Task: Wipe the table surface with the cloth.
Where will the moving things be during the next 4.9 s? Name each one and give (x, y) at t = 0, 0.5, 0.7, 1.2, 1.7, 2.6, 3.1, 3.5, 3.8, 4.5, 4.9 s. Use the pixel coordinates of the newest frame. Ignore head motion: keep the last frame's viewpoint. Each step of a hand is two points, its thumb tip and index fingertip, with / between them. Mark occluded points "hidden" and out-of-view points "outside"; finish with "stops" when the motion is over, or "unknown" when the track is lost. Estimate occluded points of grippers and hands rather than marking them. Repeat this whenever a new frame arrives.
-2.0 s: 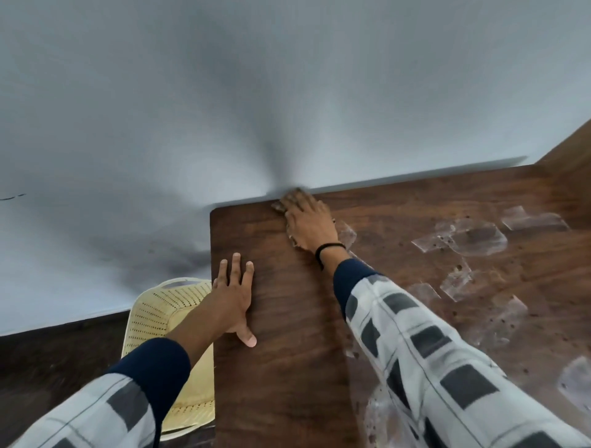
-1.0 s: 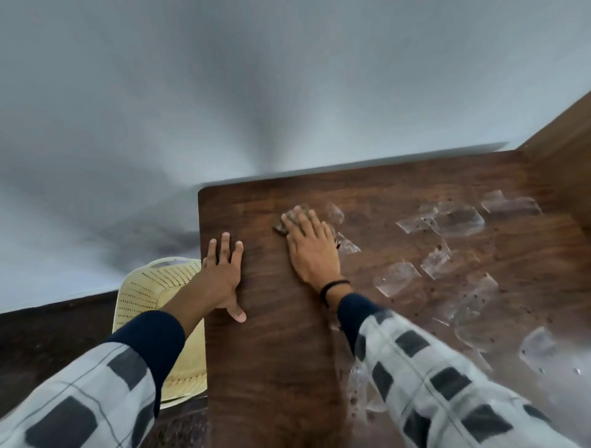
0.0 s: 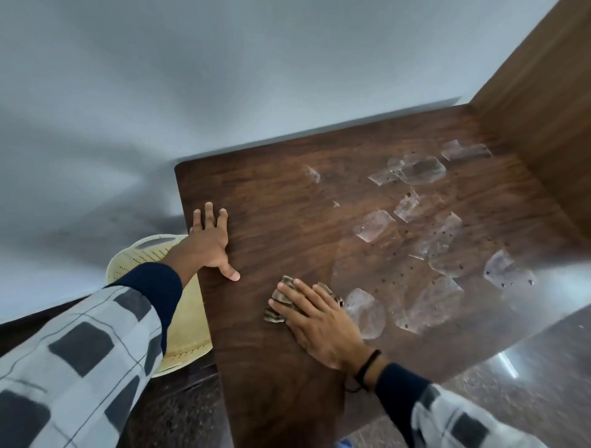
striped brown cloth: (295, 301) (299, 306) (305, 270) (313, 329) (322, 391) (342, 377) (358, 343) (394, 339) (372, 332) (352, 304) (368, 321)
left hand: (237, 282)/(219, 210) (237, 283)/(218, 210) (237, 284)/(219, 211) (237, 284)/(220, 212) (237, 283)/(220, 213) (244, 278)/(238, 212) (300, 361)/(282, 272) stops
right hand: (290, 320)/(274, 295) (300, 321)/(280, 298) (297, 283)/(289, 259) (307, 352)/(294, 324) (324, 421)/(300, 393) (342, 400)/(324, 371) (359, 368)/(340, 338) (386, 357)/(377, 327) (372, 349)/(353, 323) (356, 318)/(334, 297) (371, 339)/(352, 314)

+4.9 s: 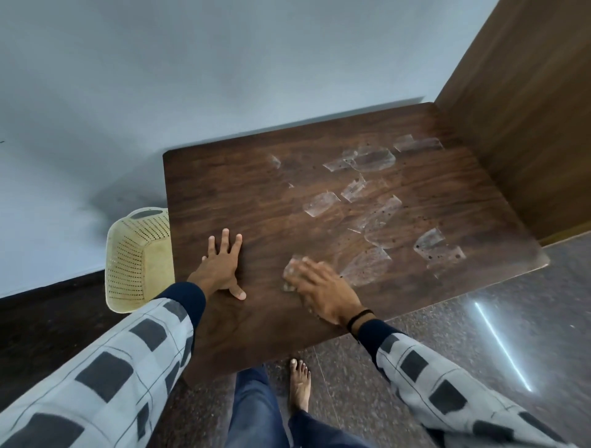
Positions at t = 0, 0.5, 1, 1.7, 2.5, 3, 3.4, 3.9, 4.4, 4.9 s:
striped brown cloth: (301, 276) (299, 236) (279, 241) (284, 191) (275, 177) (274, 166) (273, 166) (253, 156) (246, 162) (255, 143)
left hand: (242, 302)/(236, 235) (241, 301)/(235, 235) (242, 301)/(235, 235) (242, 301)/(234, 235) (243, 297)/(235, 234) (247, 290)/(236, 234) (233, 217)/(222, 167) (234, 222)/(225, 171) stops
right hand: (303, 290)/(288, 269) (292, 245)/(287, 225) (277, 252)/(267, 231) (282, 195)/(276, 177) (274, 181)/(267, 163) (271, 174)/(266, 155) (267, 172)/(265, 157) (247, 162)/(244, 148) (246, 167)/(236, 153) (251, 150)/(248, 135)

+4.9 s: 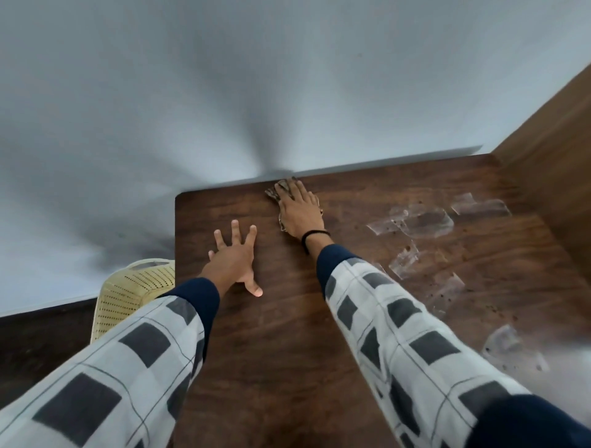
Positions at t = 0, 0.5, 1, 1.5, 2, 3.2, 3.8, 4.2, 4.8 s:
striped brown cloth: (289, 194) (281, 202) (283, 227) (314, 209) (334, 241) (340, 341) (377, 335) (377, 335) (377, 397)
left hand: (258, 298)/(252, 227) (258, 298)/(252, 228) (259, 297)/(253, 227) (258, 299)/(252, 227) (258, 298)/(253, 227) (258, 301)/(252, 228) (257, 299)/(250, 229) (337, 359)/(330, 276) (332, 359)/(330, 276)
right hand: (284, 202)/(281, 183) (276, 213)/(270, 194) (286, 232)/(272, 213) (311, 214)/(306, 196) (325, 255)/(324, 233) (334, 364)/(328, 331) (377, 351)/(370, 321) (371, 351)/(369, 321) (386, 425)/(367, 392)

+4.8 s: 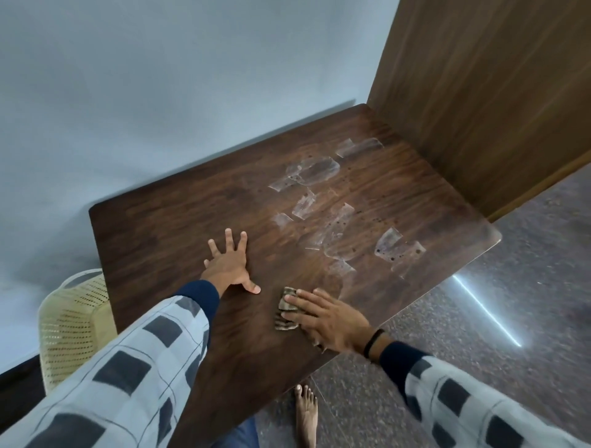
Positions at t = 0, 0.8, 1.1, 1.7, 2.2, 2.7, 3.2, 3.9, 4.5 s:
striped brown cloth: (295, 310) (312, 267) (289, 275) (273, 231) (256, 193) (239, 191) (241, 155) (247, 151) (249, 173)
left hand: (256, 296)/(242, 233) (255, 296)/(240, 234) (256, 294)/(240, 234) (256, 279)/(241, 224) (224, 228)/(203, 181) stops
right hand: (307, 328)/(286, 309) (313, 279)/(299, 257) (295, 284)/(275, 267) (273, 241)/(264, 225) (256, 204)/(246, 189) (244, 201)/(229, 189) (240, 160)/(232, 147) (247, 159)/(237, 145) (247, 184)/(240, 168)

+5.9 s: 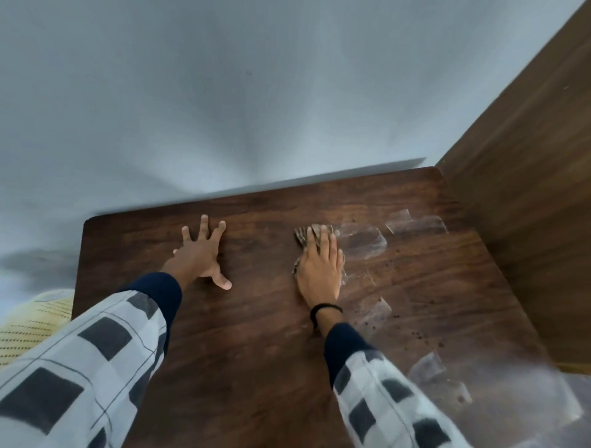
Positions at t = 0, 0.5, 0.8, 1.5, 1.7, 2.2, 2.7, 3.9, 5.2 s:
striped brown cloth: (316, 243) (300, 269) (323, 270) (332, 282) (329, 297) (323, 321) (343, 324) (355, 360) (392, 366)
left hand: (226, 293)/(222, 223) (227, 292)/(222, 223) (226, 293)/(223, 223) (239, 297)/(238, 245) (284, 337)/(267, 265) (282, 339)/(267, 266) (283, 339)/(267, 264) (294, 347)/(277, 294) (304, 383)/(284, 307)
right hand: (311, 252)/(316, 228) (292, 283)/(294, 255) (316, 285)/(320, 256) (328, 296)/(326, 269) (321, 311)/(322, 284) (313, 343)/(315, 307) (338, 342)/(337, 311) (351, 378)/(346, 346) (390, 383)/(388, 350)

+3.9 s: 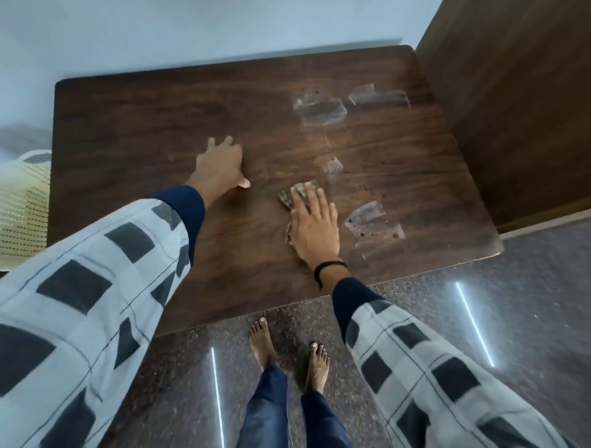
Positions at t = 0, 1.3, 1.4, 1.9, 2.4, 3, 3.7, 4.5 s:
striped brown cloth: (303, 200) (336, 206) (343, 228) (327, 236) (313, 179) (324, 157) (317, 110) (299, 86)
left hand: (250, 191)/(236, 150) (256, 217)/(242, 158) stops
right hand: (297, 214)/(296, 191) (332, 219)/(334, 195) (335, 240)/(339, 216) (319, 254)/(317, 228) (309, 190)/(306, 169) (316, 166)/(320, 145) (310, 118)/(313, 98) (295, 91)/(293, 72)

